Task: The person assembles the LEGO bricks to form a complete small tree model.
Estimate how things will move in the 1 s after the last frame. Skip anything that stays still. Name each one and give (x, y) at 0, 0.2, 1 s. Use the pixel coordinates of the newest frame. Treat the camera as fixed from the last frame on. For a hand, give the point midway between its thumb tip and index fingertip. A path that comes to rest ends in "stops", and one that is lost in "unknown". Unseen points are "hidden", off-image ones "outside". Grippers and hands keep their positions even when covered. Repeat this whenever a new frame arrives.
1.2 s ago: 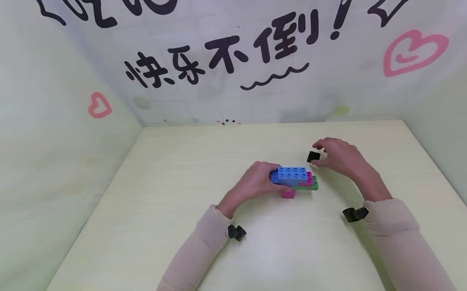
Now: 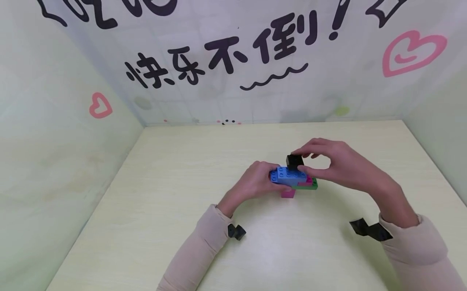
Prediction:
right hand: (300, 164) (298, 169) (298, 174)

